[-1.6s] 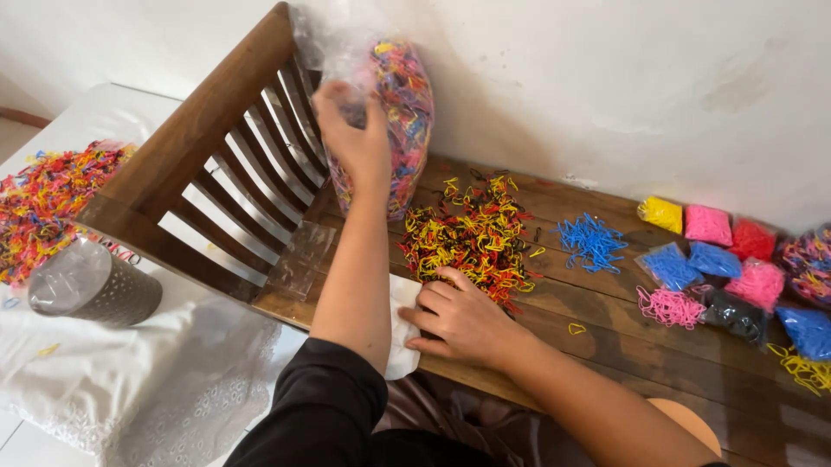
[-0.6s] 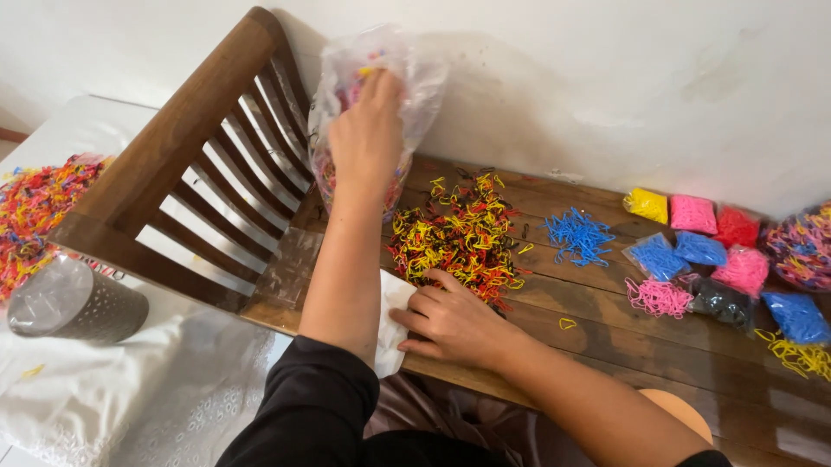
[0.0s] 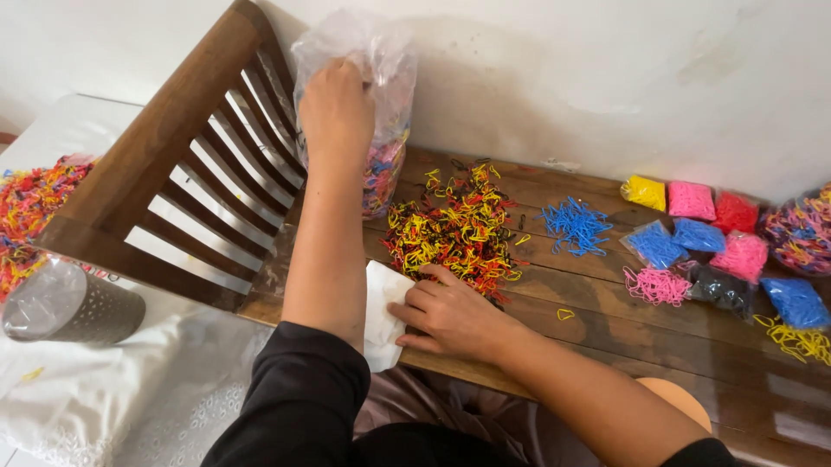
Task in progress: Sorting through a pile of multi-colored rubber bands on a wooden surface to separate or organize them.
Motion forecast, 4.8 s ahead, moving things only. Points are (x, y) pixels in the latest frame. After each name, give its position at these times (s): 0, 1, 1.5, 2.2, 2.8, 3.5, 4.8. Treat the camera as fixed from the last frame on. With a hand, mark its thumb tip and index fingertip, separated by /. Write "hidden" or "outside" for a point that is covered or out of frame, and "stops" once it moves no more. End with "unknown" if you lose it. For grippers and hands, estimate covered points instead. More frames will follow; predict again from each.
large clear plastic bag of mixed rubber bands: (364, 117) (369, 126) (383, 124) (377, 131) (377, 131) (377, 131) (359, 129)
handful of multi-colored rubber bands: hidden hidden (356, 52) (311, 51) (480, 169) (468, 192) (462, 208)
left hand: (350, 96)/(359, 99) (382, 103)/(375, 120) (340, 92)/(344, 43) (319, 57)/(254, 14) (449, 172)/(473, 163) (461, 198)/(457, 195) (426, 87)/(422, 65)

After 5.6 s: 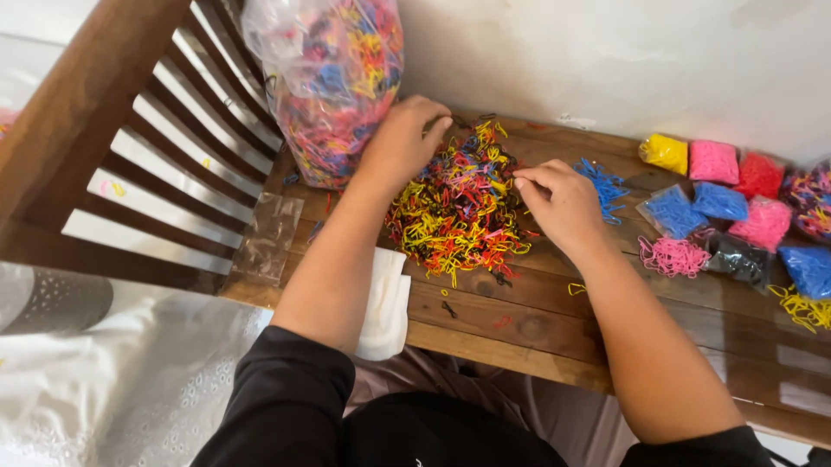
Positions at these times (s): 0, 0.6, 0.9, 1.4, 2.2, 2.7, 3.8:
small bunch of blue rubber bands: hidden hidden (495, 178) (493, 176) (504, 180) (512, 190) (526, 188)
left hand: (447, 121)/(452, 117) (470, 153)/(472, 140) (485, 165)/(489, 157) (475, 167)/(471, 157) (496, 178)/(497, 171) (496, 190)/(500, 176) (492, 160)/(498, 157)

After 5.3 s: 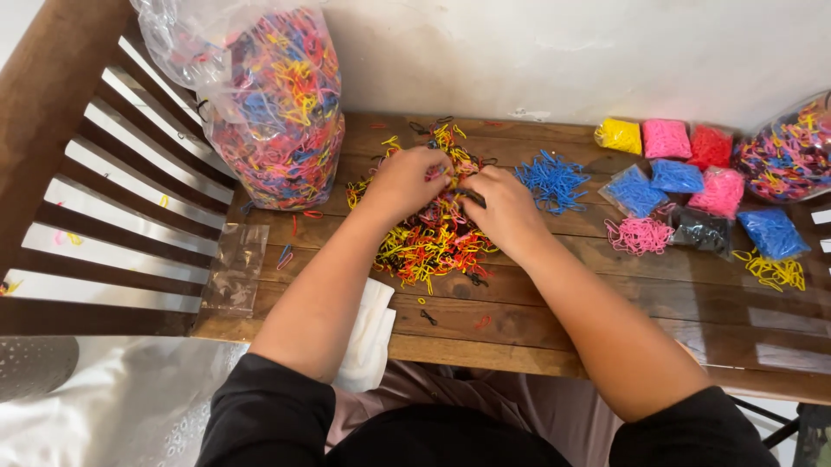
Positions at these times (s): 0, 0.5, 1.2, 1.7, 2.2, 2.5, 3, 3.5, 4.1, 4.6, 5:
left hand: (448, 179)/(452, 170) (456, 158)/(462, 152) (467, 172)/(471, 165) (464, 170)/(470, 159) (433, 165)/(437, 162) (429, 174)/(429, 172) (428, 186)/(427, 183) (429, 196)/(428, 190) (432, 178)/(440, 169) (449, 197)/(464, 162) (433, 177)/(446, 157)
right hand: (463, 199)/(462, 188) (473, 208)/(461, 194) (474, 180)/(474, 170) (489, 168)/(480, 162) (507, 182)/(502, 177) (471, 194)/(465, 188) (484, 188)/(479, 180) (473, 190)/(469, 189) (474, 189)/(468, 179) (458, 191)/(450, 181) (486, 175)/(482, 168)

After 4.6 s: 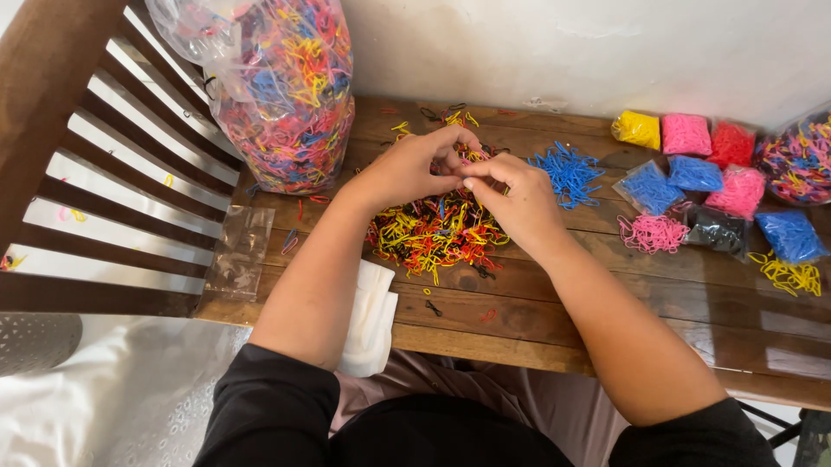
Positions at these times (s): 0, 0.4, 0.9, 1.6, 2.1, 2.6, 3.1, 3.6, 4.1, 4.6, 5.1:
left hand: (460, 187)/(477, 152) (444, 166)/(459, 146) (454, 165)/(460, 161) (455, 165)/(462, 162) (455, 164)/(460, 161) (447, 153)/(451, 149) (465, 187)/(459, 184) (468, 173)/(469, 171) (473, 174)/(472, 174) (458, 195)/(458, 183) (455, 216)/(458, 195)
right hand: (469, 181)/(462, 171) (499, 165)/(495, 158) (568, 159)/(563, 154) (565, 166)/(560, 159) (573, 155)/(568, 154) (506, 181)/(499, 168) (491, 185)/(487, 179) (495, 175)/(487, 166) (482, 176)/(476, 168) (565, 157)/(565, 156) (501, 214)/(509, 211)

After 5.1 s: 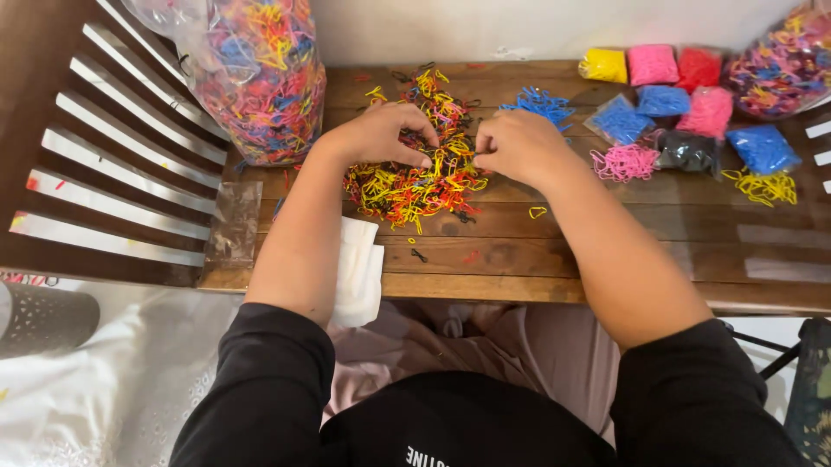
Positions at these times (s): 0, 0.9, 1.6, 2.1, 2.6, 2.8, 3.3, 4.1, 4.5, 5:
left hand: (431, 167)/(432, 147) (437, 162)/(436, 149) (436, 157)/(436, 146) (434, 123)/(435, 119) (425, 119)/(430, 105) (416, 110)/(422, 107) (417, 111)/(423, 109) (419, 112)/(423, 109) (417, 102)/(422, 95) (418, 107)/(417, 103)
right hand: (475, 161)/(483, 158) (481, 140)/(490, 137) (472, 129)/(477, 126) (458, 131)/(462, 125) (457, 122)/(447, 122) (437, 137)/(427, 129) (446, 128)/(440, 126) (458, 109)/(451, 105) (447, 126)/(439, 123) (479, 108)/(471, 103)

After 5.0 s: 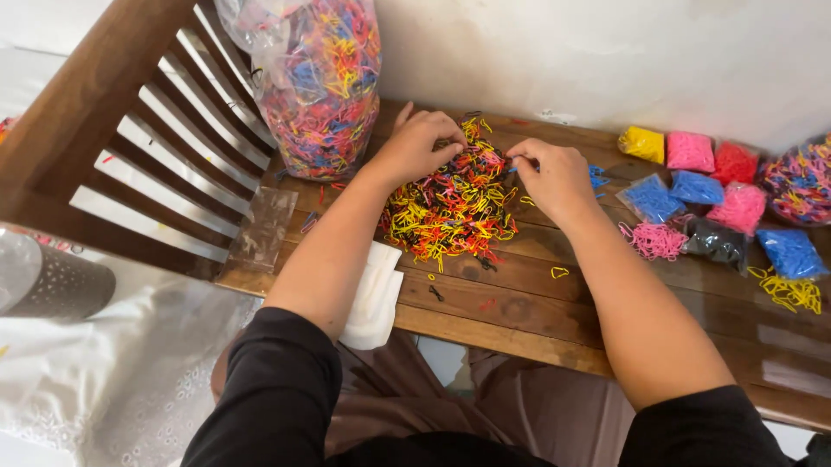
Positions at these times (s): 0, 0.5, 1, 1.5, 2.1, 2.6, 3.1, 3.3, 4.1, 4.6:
left hand: (461, 150)/(461, 146) (460, 146)/(461, 148) (463, 138)/(464, 137) (465, 141)/(467, 140) (465, 145)/(466, 147) (462, 147)/(465, 148) (462, 154)/(461, 150) (462, 156)/(461, 151) (456, 174)/(454, 169) (461, 195)/(465, 176)
right hand: (519, 162)/(512, 155) (485, 175)/(477, 161) (492, 169)/(492, 170) (490, 166)/(488, 166) (495, 164)/(491, 166) (513, 158)/(504, 152) (513, 189)/(516, 187) (508, 191)/(511, 188) (530, 181)/(527, 176) (520, 181)/(517, 176)

